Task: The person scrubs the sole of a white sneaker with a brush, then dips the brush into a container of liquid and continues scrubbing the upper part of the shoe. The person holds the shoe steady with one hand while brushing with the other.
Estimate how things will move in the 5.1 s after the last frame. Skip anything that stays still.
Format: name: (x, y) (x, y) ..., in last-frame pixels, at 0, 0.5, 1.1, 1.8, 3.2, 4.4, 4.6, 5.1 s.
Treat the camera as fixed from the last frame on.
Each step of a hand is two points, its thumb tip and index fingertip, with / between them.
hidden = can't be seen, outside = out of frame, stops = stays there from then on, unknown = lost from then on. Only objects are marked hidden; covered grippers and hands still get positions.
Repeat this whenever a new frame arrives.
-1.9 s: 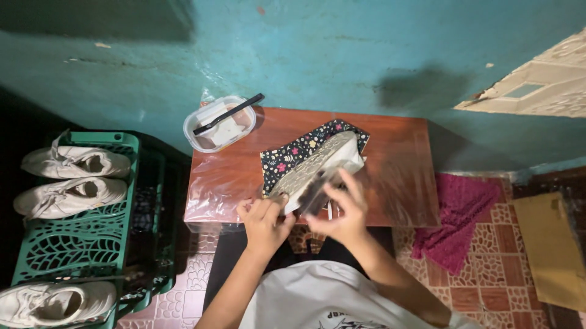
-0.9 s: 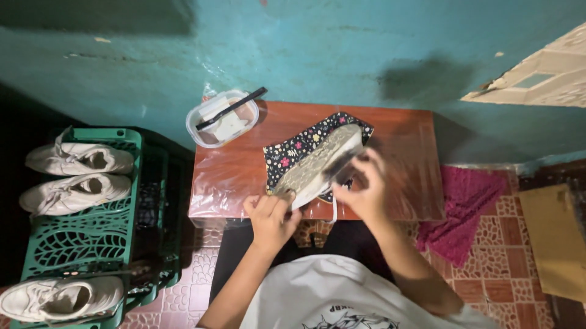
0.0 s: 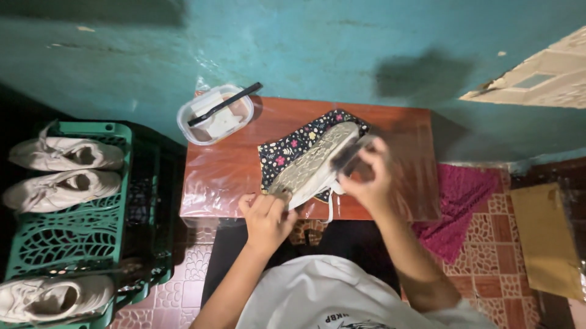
dark-bristled scrub brush: (352, 154) (344, 160) (357, 143) (338, 166) (327, 175) (331, 175) (327, 185) (331, 177)
right hand: (340, 172)/(359, 151) (333, 182)/(349, 154) (349, 160)/(368, 140) (330, 189)/(346, 161) (319, 194)/(333, 168) (321, 195)/(340, 174) (308, 203)/(326, 175) (321, 201)/(336, 173)

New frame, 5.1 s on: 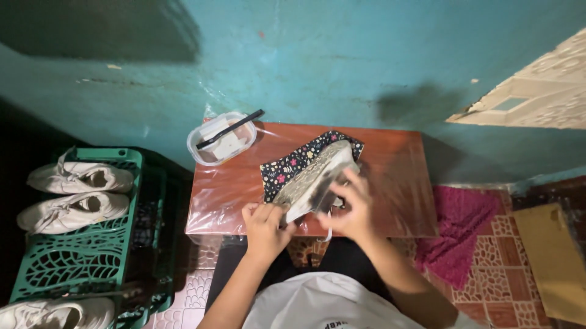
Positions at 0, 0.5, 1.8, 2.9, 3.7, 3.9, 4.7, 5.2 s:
dark-bristled scrub brush: (328, 191) (332, 181) (335, 176) (332, 183) (325, 195) (346, 175) (319, 199) (345, 177)
left hand: (287, 218)/(287, 212) (289, 220)/(286, 215) (289, 219)/(286, 215) (289, 219)/(284, 218) (289, 216)/(286, 210) (290, 216)/(287, 208) (282, 219)/(278, 204) (287, 221)/(280, 203)
right hand: (319, 214)/(332, 187) (324, 198)/(336, 174) (330, 195)/(344, 171) (328, 203)/(340, 181) (313, 214)/(332, 187) (338, 192)/(358, 172) (311, 223)/(326, 195) (332, 190)/(352, 173)

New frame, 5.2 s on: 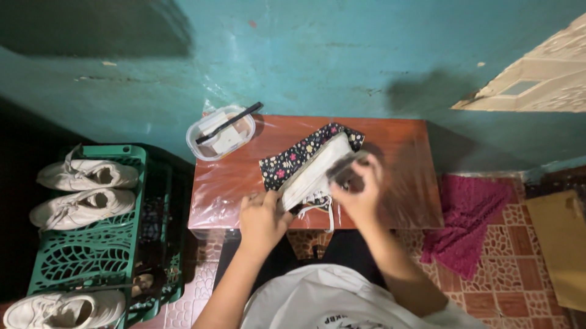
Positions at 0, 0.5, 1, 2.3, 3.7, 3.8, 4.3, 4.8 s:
dark-bristled scrub brush: (344, 169) (333, 184) (315, 194) (309, 205) (334, 166) (321, 189) (328, 178) (329, 179)
left hand: (287, 215)/(280, 197) (287, 216)/(280, 198) (288, 216)/(280, 197) (292, 219)/(285, 210) (290, 218)/(283, 214) (289, 220)/(282, 215) (289, 218)/(284, 210) (291, 217)/(284, 210)
right hand: (331, 183)/(352, 165) (320, 203)/(340, 177) (306, 218)/(322, 187) (302, 230)/(313, 200) (326, 187)/(342, 165) (315, 213)/(326, 184) (322, 198)/(335, 176) (325, 198)/(337, 175)

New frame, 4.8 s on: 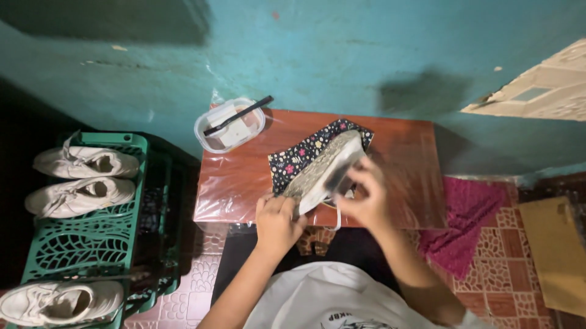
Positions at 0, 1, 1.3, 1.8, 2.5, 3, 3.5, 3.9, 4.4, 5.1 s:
dark-bristled scrub brush: (342, 176) (340, 177) (340, 182) (334, 183) (330, 186) (340, 174) stops
left hand: (301, 214)/(295, 207) (300, 213)/(298, 202) (299, 213)/(298, 202) (300, 213)/(299, 203) (301, 213)/(297, 205) (302, 211)/(300, 200) (280, 204)/(282, 202) (286, 204)/(286, 207) (293, 202)/(283, 205) (285, 210)/(286, 198)
right hand: (337, 195)/(350, 173) (331, 196)/(348, 172) (334, 200)/(350, 177) (329, 203)/(344, 179) (321, 207)/(337, 181) (333, 190)/(349, 167) stops

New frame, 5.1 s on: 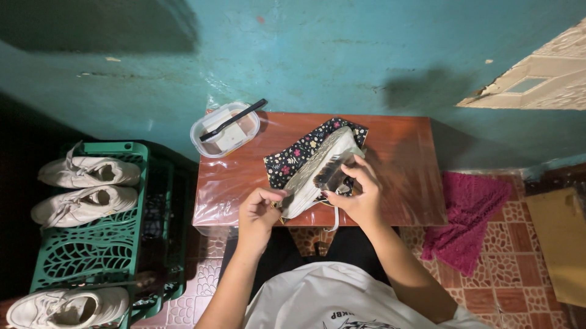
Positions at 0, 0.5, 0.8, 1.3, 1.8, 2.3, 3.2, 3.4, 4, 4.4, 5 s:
dark-bristled scrub brush: (333, 174) (333, 174) (333, 174) (333, 174) (324, 186) (332, 170) (335, 170) (319, 188) (327, 180) stops
left hand: (280, 212)/(280, 200) (274, 214)/(281, 199) (284, 211)/(285, 212) (285, 211)/(283, 212) (301, 218)/(296, 190) (295, 213)/(291, 190) (296, 215)/(288, 186) (297, 216)/(286, 184) (287, 214)/(290, 213) (289, 212)/(290, 215) (290, 210)/(292, 212)
right hand: (328, 191)/(345, 168) (327, 191)/(345, 168) (328, 191)/(346, 168) (328, 191)/(346, 168) (317, 205)/(333, 179) (327, 186)/(343, 162) (328, 184)/(344, 161) (311, 205)/(325, 178) (321, 199)/(337, 173) stops

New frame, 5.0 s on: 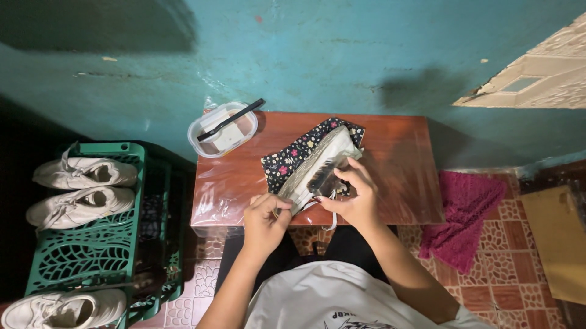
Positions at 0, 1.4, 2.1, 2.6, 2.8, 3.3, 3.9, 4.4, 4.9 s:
dark-bristled scrub brush: (326, 178) (317, 183) (305, 198) (332, 167) (323, 176) (310, 195) (301, 207) (334, 166) (337, 168)
left hand: (288, 209)/(291, 211) (291, 214)/(275, 179) (290, 216)/(276, 179) (292, 213)/(273, 177) (291, 212)/(272, 177) (290, 213)/(274, 178) (286, 211)/(274, 176) (292, 211)/(277, 179) (292, 213)/(278, 182)
right hand: (320, 197)/(337, 172) (303, 199)/(318, 170) (302, 220)/(312, 190) (322, 180)/(336, 161) (317, 193)/(330, 167) (303, 218)/(317, 190) (297, 229)/(306, 200) (325, 180)/(340, 161) (332, 188)/(345, 164)

